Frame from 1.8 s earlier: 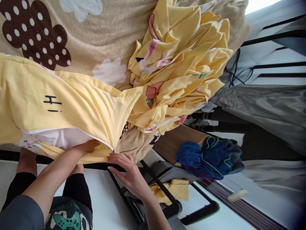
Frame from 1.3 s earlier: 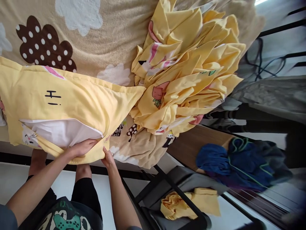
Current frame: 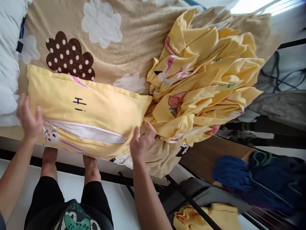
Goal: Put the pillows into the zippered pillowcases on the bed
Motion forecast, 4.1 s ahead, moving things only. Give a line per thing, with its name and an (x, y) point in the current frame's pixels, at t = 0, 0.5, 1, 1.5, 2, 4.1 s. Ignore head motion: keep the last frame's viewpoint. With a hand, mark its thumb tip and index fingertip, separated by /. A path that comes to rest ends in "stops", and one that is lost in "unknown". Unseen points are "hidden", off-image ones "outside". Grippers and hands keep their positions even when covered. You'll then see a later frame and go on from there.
pillow in yellow "Hi" bunny pillowcase: (86, 115) (85, 116) (86, 117) (88, 116) (88, 132) (84, 120)
left hand: (45, 109)/(37, 97) (39, 99)/(32, 87) (54, 126)/(54, 116) (27, 72)/(24, 73) (9, 140)/(13, 137) (32, 131)/(25, 125)
right hand: (131, 126)/(137, 121) (139, 118)/(143, 113) (115, 141)/(112, 134) (152, 117)/(151, 114) (155, 152)/(149, 149) (135, 150)/(133, 148)

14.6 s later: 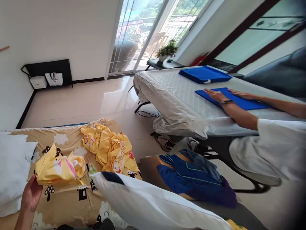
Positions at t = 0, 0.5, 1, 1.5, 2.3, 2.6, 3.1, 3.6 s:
yellow pillowcase with bunny ears: (60, 167) outside outside outside (19, 212) (37, 209) (53, 214) (43, 210)
left hand: (37, 176)/(36, 173) outside outside outside (26, 192)/(28, 187) (29, 193)/(30, 196) (4, 208)/(7, 203) outside

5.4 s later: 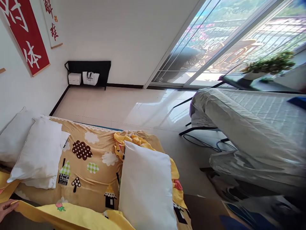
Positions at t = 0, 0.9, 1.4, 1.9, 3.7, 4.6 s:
yellow pillowcase with bunny ears: (72, 217) (94, 159) (91, 161) (89, 167) (95, 160) (97, 161)
left hand: (19, 201)/(14, 202) (72, 144)/(69, 138) (56, 168)/(56, 161) (48, 165)/(48, 160) (73, 146)/(71, 144) (74, 146)/(71, 143)

